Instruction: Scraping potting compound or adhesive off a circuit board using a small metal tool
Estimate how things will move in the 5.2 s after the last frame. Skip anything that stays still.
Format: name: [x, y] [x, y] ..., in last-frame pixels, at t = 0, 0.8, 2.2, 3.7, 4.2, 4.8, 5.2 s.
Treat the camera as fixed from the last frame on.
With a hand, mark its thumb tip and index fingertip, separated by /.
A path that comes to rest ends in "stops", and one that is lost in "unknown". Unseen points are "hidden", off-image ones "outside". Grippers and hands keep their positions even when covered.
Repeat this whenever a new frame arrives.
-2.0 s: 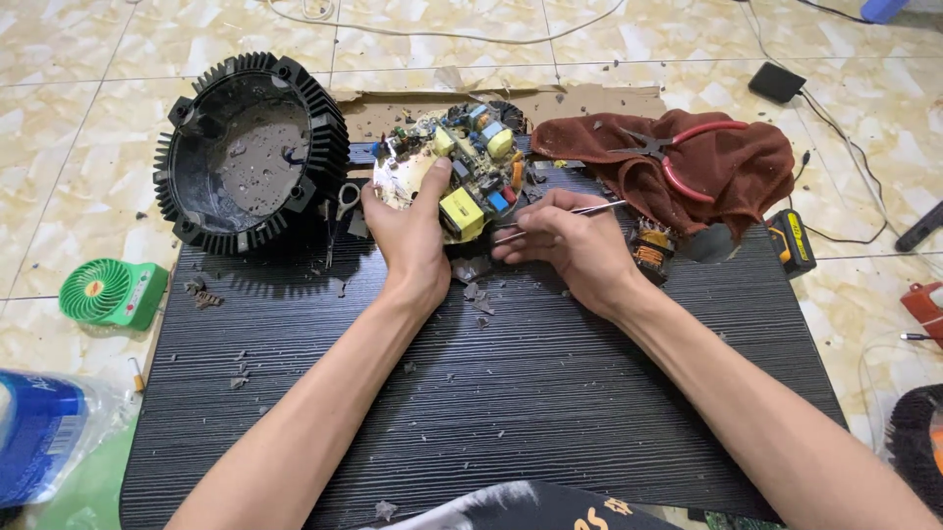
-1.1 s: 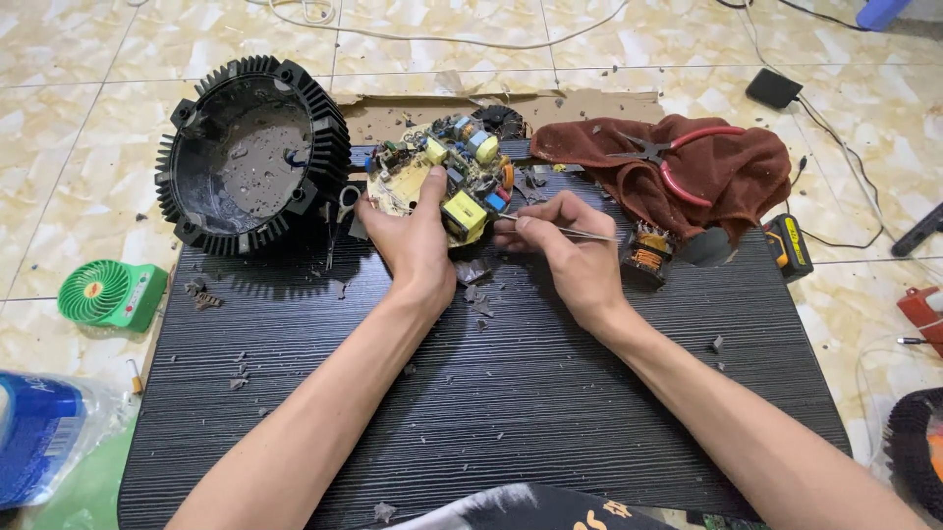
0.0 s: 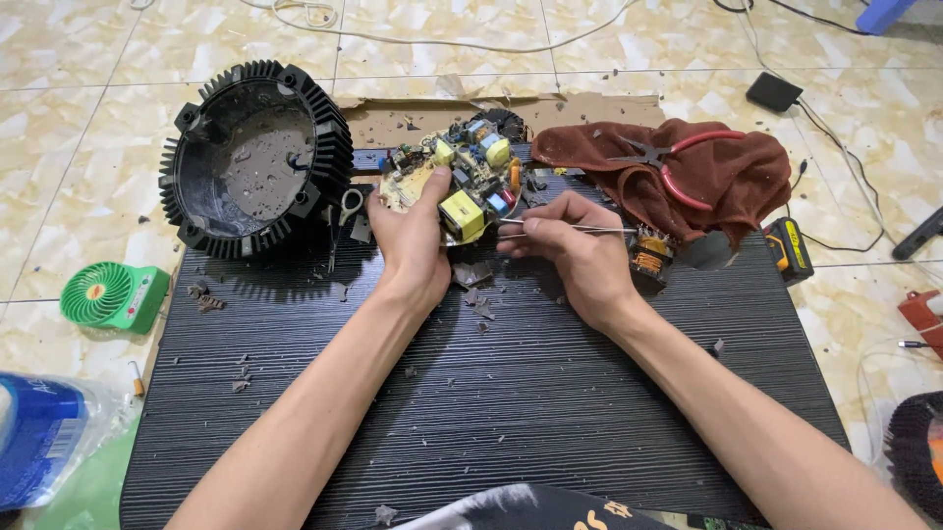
round yellow circuit board: [449, 177] [453, 175] [460, 173] stops
left hand: [448, 166]/[394, 181] [448, 158]/[392, 184] [476, 185]/[429, 170] [450, 171]/[421, 169] [452, 173]/[433, 173] [450, 169]/[424, 165] [447, 168]/[422, 181]

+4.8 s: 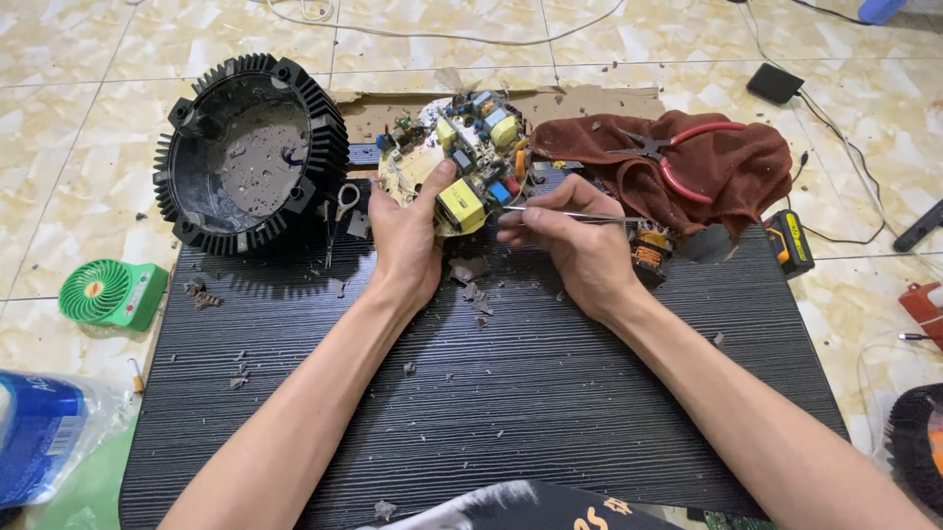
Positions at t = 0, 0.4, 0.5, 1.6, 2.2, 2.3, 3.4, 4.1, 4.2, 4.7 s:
left hand: [447, 167]/[421, 163] [444, 166]/[419, 179] [440, 167]/[420, 182] [448, 163]/[427, 168] [445, 161]/[418, 174] [447, 161]/[406, 179] [455, 168]/[430, 169] [471, 174]/[421, 151] [475, 166]/[425, 147] [457, 168]/[426, 159]
right hand: [530, 213]/[537, 206] [526, 212]/[534, 204] [526, 211]/[534, 205] [524, 221]/[537, 220] [520, 208]/[533, 207] [516, 210]/[529, 210] [529, 211]/[544, 210] [529, 225]/[540, 222] [520, 229]/[531, 223] [539, 221]/[551, 223]

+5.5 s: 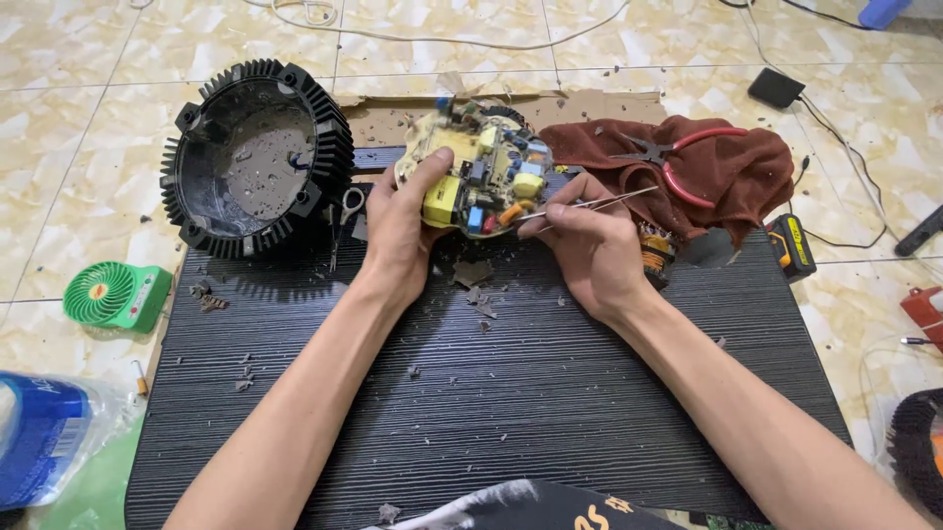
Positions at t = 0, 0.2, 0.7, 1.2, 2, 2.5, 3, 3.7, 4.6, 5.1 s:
metal tweezers: [586, 205] [574, 206] [555, 217] [559, 217] [559, 213] [556, 215] [558, 212] [560, 215] [560, 215] [548, 220]
left hand: [450, 157]/[432, 159] [451, 158]/[442, 153] [423, 136]/[435, 144] [412, 129]/[412, 150] [418, 129]/[429, 140] [414, 136]/[426, 145] [425, 138]/[436, 146] [406, 136]/[422, 143] [420, 134]/[432, 143] [408, 128]/[424, 138]
right hand: [555, 209]/[561, 204] [536, 220]/[544, 210] [504, 221]/[523, 220] [506, 211]/[524, 220] [502, 214]/[523, 220] [502, 212]/[517, 221] [504, 217]/[523, 221] [505, 207]/[520, 218] [502, 221]/[523, 226] [510, 214]/[528, 221]

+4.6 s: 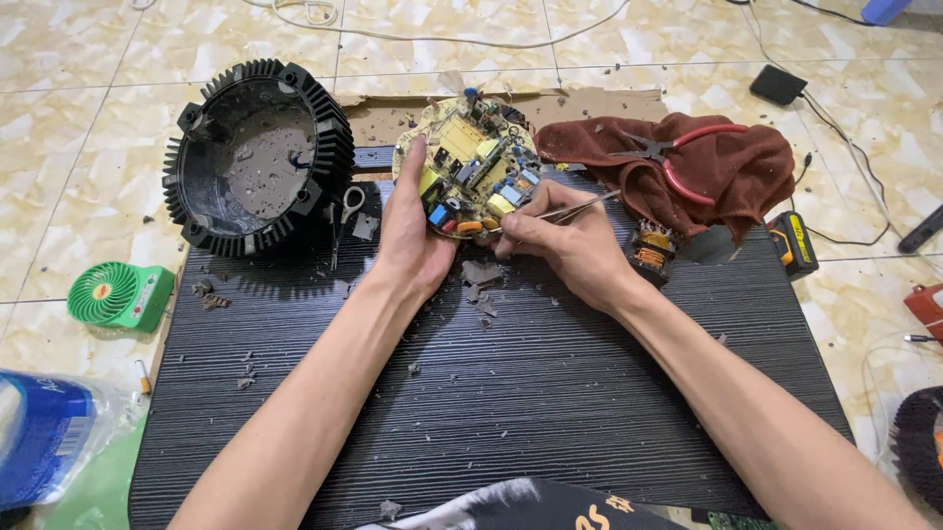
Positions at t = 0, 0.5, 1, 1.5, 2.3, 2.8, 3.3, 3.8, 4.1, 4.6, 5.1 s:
metal tweezers: [558, 213] [547, 218] [556, 219] [553, 213] [547, 222] [540, 219] [535, 199] [555, 216] [556, 212] [558, 217] [521, 216]
left hand: [419, 133]/[431, 142] [406, 127]/[423, 137] [413, 127]/[428, 136] [417, 127]/[429, 136] [430, 148]/[434, 153] [437, 158]/[426, 172] [452, 156]/[439, 163] [431, 153]/[435, 161] [429, 146]/[436, 149] [416, 136]/[430, 140] [411, 131]/[430, 135]
right hand: [501, 219]/[522, 225] [509, 213]/[527, 220] [507, 225]/[522, 222] [507, 224]/[524, 223] [503, 222]/[520, 214] [489, 224]/[502, 222] [486, 226]/[500, 221] [503, 220]/[518, 221] [501, 213]/[519, 213] [500, 215]/[516, 219] [473, 229]/[482, 229]

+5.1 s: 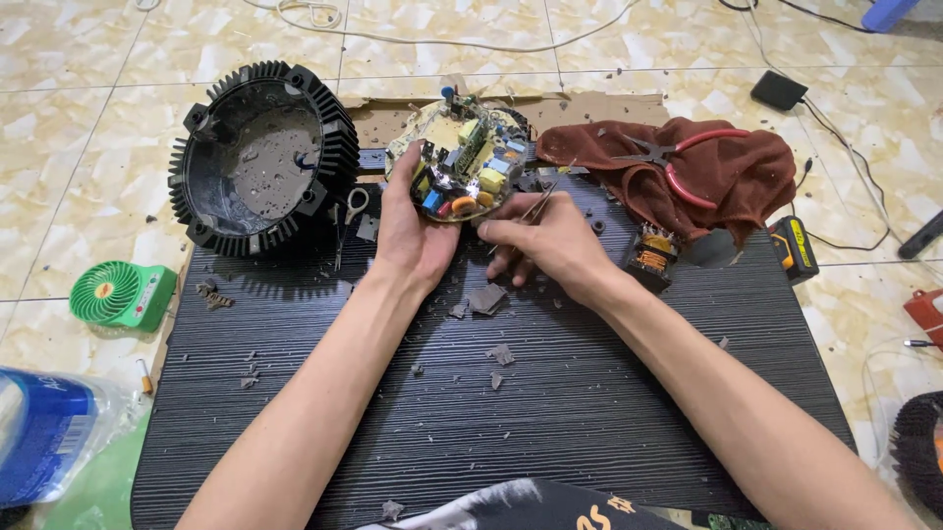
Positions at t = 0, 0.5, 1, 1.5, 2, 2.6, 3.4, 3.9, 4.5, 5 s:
metal tweezers: [523, 218] [555, 206] [553, 209] [544, 217] [540, 217] [554, 220] [549, 215] [554, 213] [562, 215] [569, 210]
left hand: [415, 133]/[434, 136] [408, 134]/[427, 145] [423, 132]/[440, 140] [410, 134]/[430, 140] [402, 130]/[434, 142] [423, 128]/[438, 144] [403, 136]/[441, 152] [422, 126]/[462, 145] [416, 125]/[456, 146] [409, 138]/[441, 149]
right hand: [476, 230]/[485, 230] [502, 221]/[506, 211] [510, 211]/[528, 209] [502, 208]/[525, 215] [500, 208]/[525, 217] [508, 219]/[529, 220] [518, 206]/[537, 213] [515, 219]/[535, 220] [518, 218]/[534, 214] [522, 210]/[546, 212]

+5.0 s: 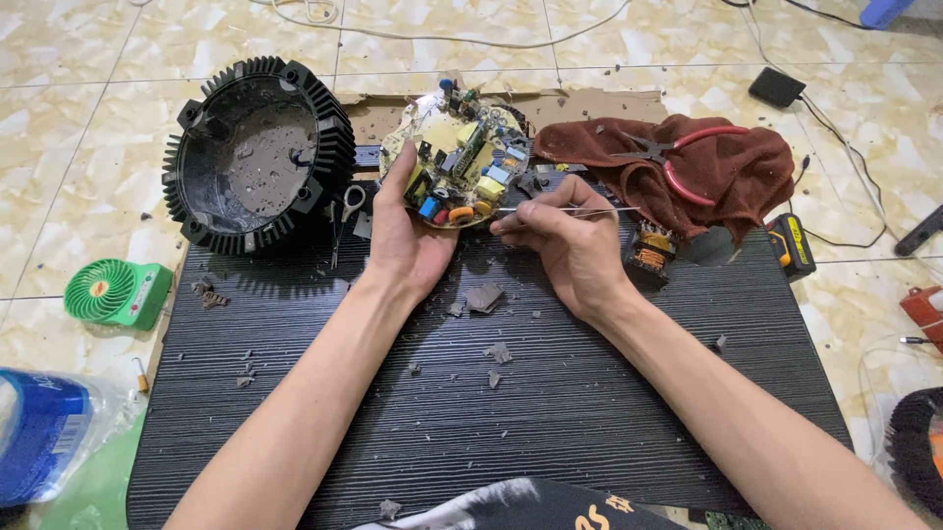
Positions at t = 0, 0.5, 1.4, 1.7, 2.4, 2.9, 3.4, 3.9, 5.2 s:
metal tweezers: [569, 209] [567, 208] [568, 204] [564, 208] [552, 212] [543, 223] [533, 199] [532, 186] [520, 190]
left hand: [408, 136]/[440, 147] [417, 139]/[385, 175] [424, 162]/[424, 162] [445, 144]/[401, 148] [444, 134]/[382, 162] [447, 145]/[385, 175] [444, 142]/[385, 167] [457, 149]/[425, 148] [457, 143]/[406, 142]
right hand: [521, 209]/[546, 211] [531, 204]/[550, 206] [533, 198]/[550, 200] [517, 206]/[537, 208] [501, 214]/[523, 215] [487, 222]/[511, 224] [476, 220]/[492, 220] [482, 225]/[490, 217] [474, 231]/[489, 226]

